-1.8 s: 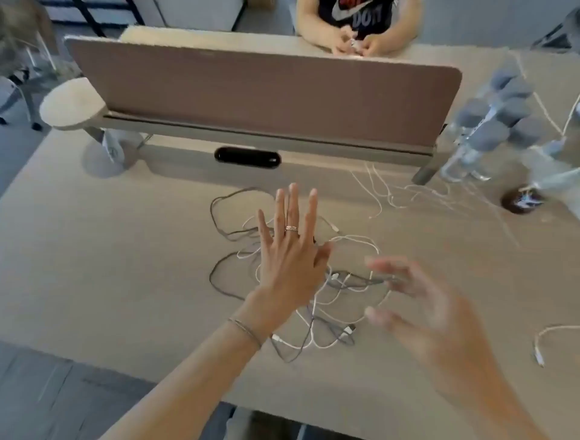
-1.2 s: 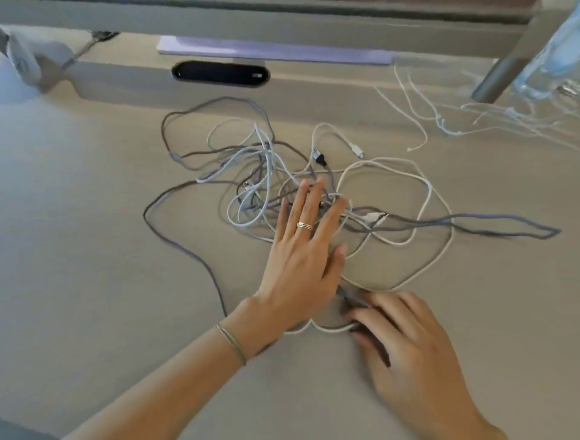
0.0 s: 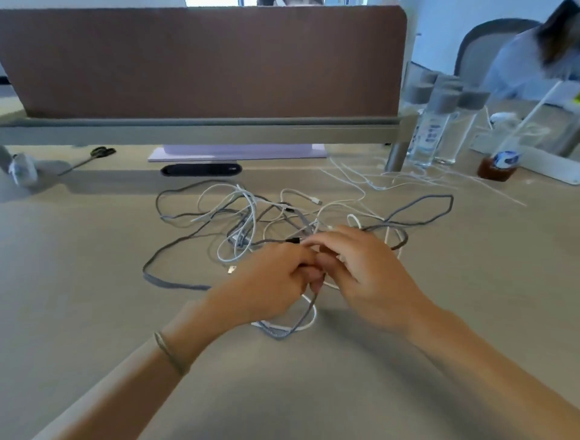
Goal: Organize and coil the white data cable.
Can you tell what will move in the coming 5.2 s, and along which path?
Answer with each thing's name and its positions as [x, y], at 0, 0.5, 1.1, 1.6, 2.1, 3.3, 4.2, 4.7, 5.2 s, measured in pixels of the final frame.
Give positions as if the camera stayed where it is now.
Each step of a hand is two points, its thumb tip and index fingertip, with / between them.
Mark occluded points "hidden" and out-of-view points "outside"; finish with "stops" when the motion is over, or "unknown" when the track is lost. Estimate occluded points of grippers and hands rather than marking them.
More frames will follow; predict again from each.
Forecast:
white data cable: [306, 295] [291, 217] [279, 207] [263, 182] [273, 180] [281, 182] [279, 161] [284, 177] [288, 183]
gray braided cable: [281, 333] [340, 285] stops
left hand: [312, 268]/[315, 286] [231, 212]/[226, 226] [251, 230]/[221, 237] [269, 189]/[251, 212] [273, 201]/[262, 216] [283, 196]/[280, 214] [239, 165]/[224, 181] [283, 192]/[272, 209] [296, 199]/[295, 214]
right hand: [316, 255]/[298, 242] [335, 218]/[354, 234] [315, 187]/[326, 210] [267, 188]/[296, 213] [278, 185]/[302, 212] [283, 181]/[308, 208] [326, 154]/[351, 184] [291, 182]/[318, 206] [292, 196]/[309, 217]

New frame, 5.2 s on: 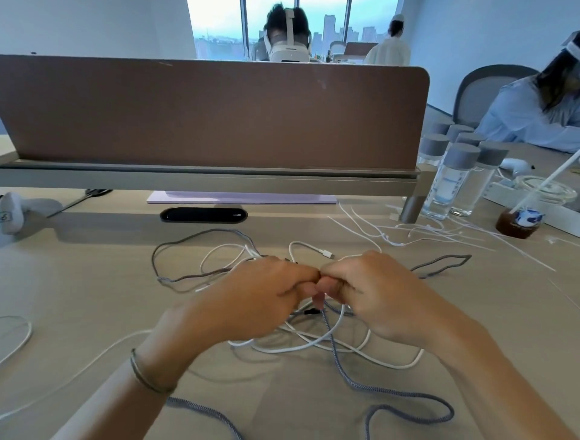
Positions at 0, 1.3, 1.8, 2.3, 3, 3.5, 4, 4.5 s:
white data cable: [317, 283] [276, 265] [328, 264] [339, 264] [305, 260] [287, 260] [328, 290] [339, 257]
left hand: [318, 283]/[315, 298] [237, 198]/[260, 216] [288, 215]/[307, 245] [332, 232]/[344, 276] [303, 222]/[315, 254] [286, 209]/[313, 246] [355, 248]/[343, 288] [321, 216]/[325, 270]
right hand: [315, 281]/[335, 310] [292, 286]/[287, 305] [349, 249]/[353, 280] [350, 232]/[349, 268] [309, 257]/[319, 287] [337, 295]/[375, 320] [364, 241]/[362, 264] [354, 232]/[333, 252]

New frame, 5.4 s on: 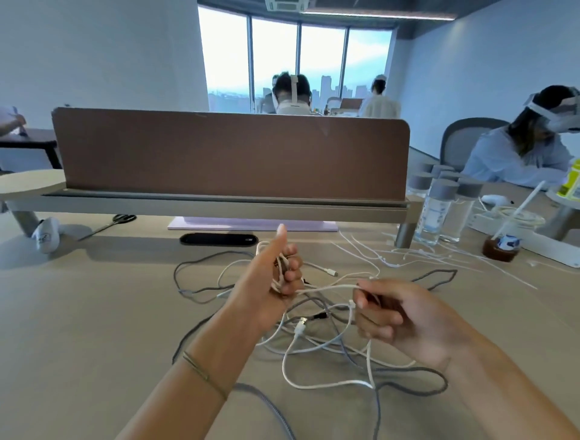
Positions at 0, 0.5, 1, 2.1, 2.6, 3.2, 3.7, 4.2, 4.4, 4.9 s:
white data cable: [283, 277] [265, 329] [296, 371] [290, 363] [276, 344] [301, 365] [313, 365] [304, 387] [276, 352] [281, 349]
left hand: [290, 231]/[296, 255] [254, 276]/[268, 301] [312, 331]/[334, 360] [319, 340]/[309, 355] [276, 304]/[296, 315] [315, 375]/[343, 371] [345, 367]/[324, 394] [322, 324]/[326, 380] [300, 341]/[291, 347] [290, 316]/[308, 330]
right hand: [356, 285]/[361, 311] [319, 330]/[330, 367] [314, 345]/[324, 358] [282, 397]/[306, 410] [301, 384]/[314, 429] [343, 368]/[350, 375] [358, 340]/[373, 355] [316, 375]/[332, 372] [292, 392]/[320, 389] [315, 388]/[336, 388]

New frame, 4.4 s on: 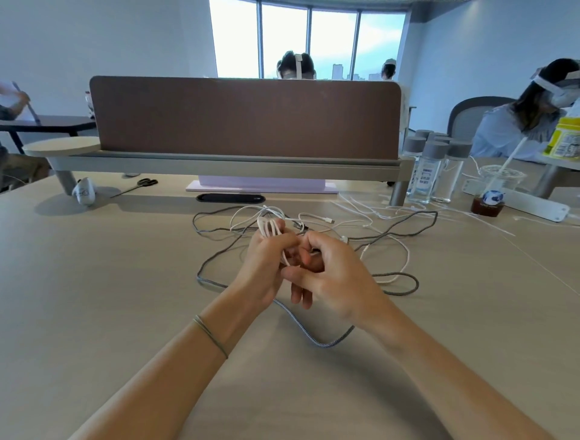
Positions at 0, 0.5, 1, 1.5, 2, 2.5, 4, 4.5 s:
white data cable: [276, 243] [281, 248] [311, 267] [321, 268] [342, 246] [322, 212] [321, 254] [291, 245]
white zip tie: hidden hidden hidden hidden hidden [370, 208] [339, 244] [333, 241]
left hand: [296, 243]/[288, 240] [288, 225]/[303, 234] [336, 253]/[334, 268] [335, 303]/[339, 254] [359, 280]/[361, 268] [343, 209]/[335, 230] [348, 259]/[351, 273] [322, 243]/[332, 247]
right hand: [289, 270]/[309, 265] [307, 276]/[323, 276] [325, 269]/[304, 233] [297, 256]/[324, 282] [326, 232]/[335, 236] [377, 211]/[376, 217] [360, 259]/[332, 239] [344, 240]/[342, 248]

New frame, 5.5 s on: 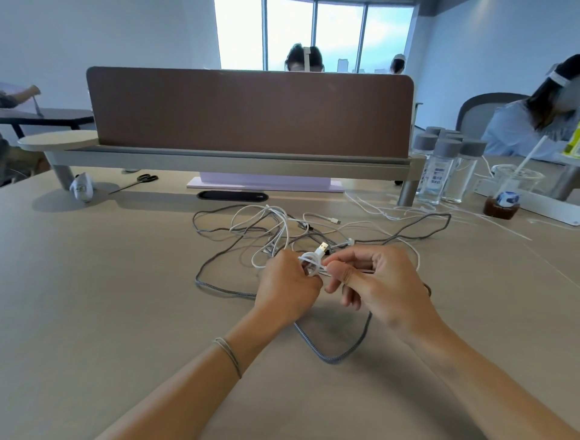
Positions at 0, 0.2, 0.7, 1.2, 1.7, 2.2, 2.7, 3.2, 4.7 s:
white data cable: [312, 262] [312, 265] [310, 264] [308, 260] [307, 261] [309, 264] [309, 264] [312, 266] [288, 254]
white zip tie: [317, 268] [315, 273] [335, 274] [340, 252] [361, 264] [344, 259] [344, 261] [345, 262] [338, 254]
left hand: [314, 278]/[309, 286] [317, 285]/[319, 293] [340, 270]/[324, 274] [334, 255]/[333, 265] [337, 251]/[339, 261] [334, 253]/[339, 262] [335, 257]/[338, 264] [342, 264]/[343, 277] [302, 238]/[302, 243]
right hand: [328, 263]/[325, 268] [323, 278]/[321, 288] [340, 274]/[342, 282] [367, 259]/[338, 258] [360, 254]/[344, 262] [351, 260]/[351, 274] [349, 265]/[351, 279] [350, 266]/[344, 265] [374, 247]/[375, 261]

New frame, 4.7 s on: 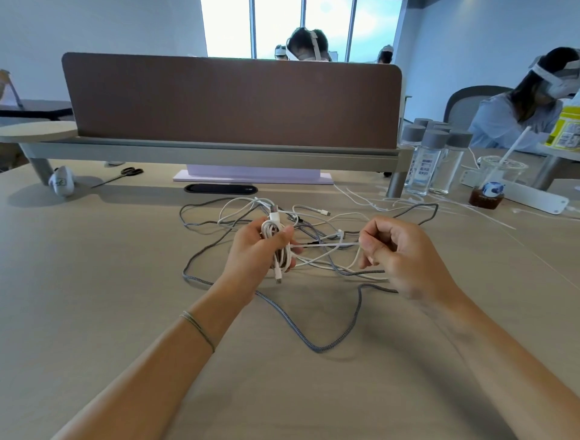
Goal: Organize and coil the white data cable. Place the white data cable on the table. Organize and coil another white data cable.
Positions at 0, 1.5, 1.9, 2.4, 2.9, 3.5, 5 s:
white data cable: [276, 245] [238, 176] [180, 184] [158, 194] [166, 191] stops
white data cable: [254, 210] [254, 210] [254, 210] [254, 210] [254, 210] [254, 210] [306, 259]
white zip tie: [326, 244] [268, 170] [203, 181] [192, 200] [188, 198] stops
left hand: [291, 229]/[291, 234] [242, 178]/[240, 181] [182, 179]/[182, 185] [181, 178]/[175, 175] [291, 206]/[299, 207] [329, 269]/[337, 257] [291, 256]/[285, 271]
right hand: [362, 237]/[364, 250] [284, 159]/[287, 171] [216, 171]/[221, 177] [219, 175]/[224, 183] [308, 196]/[305, 204] [356, 243]/[372, 256] [317, 258]/[328, 268]

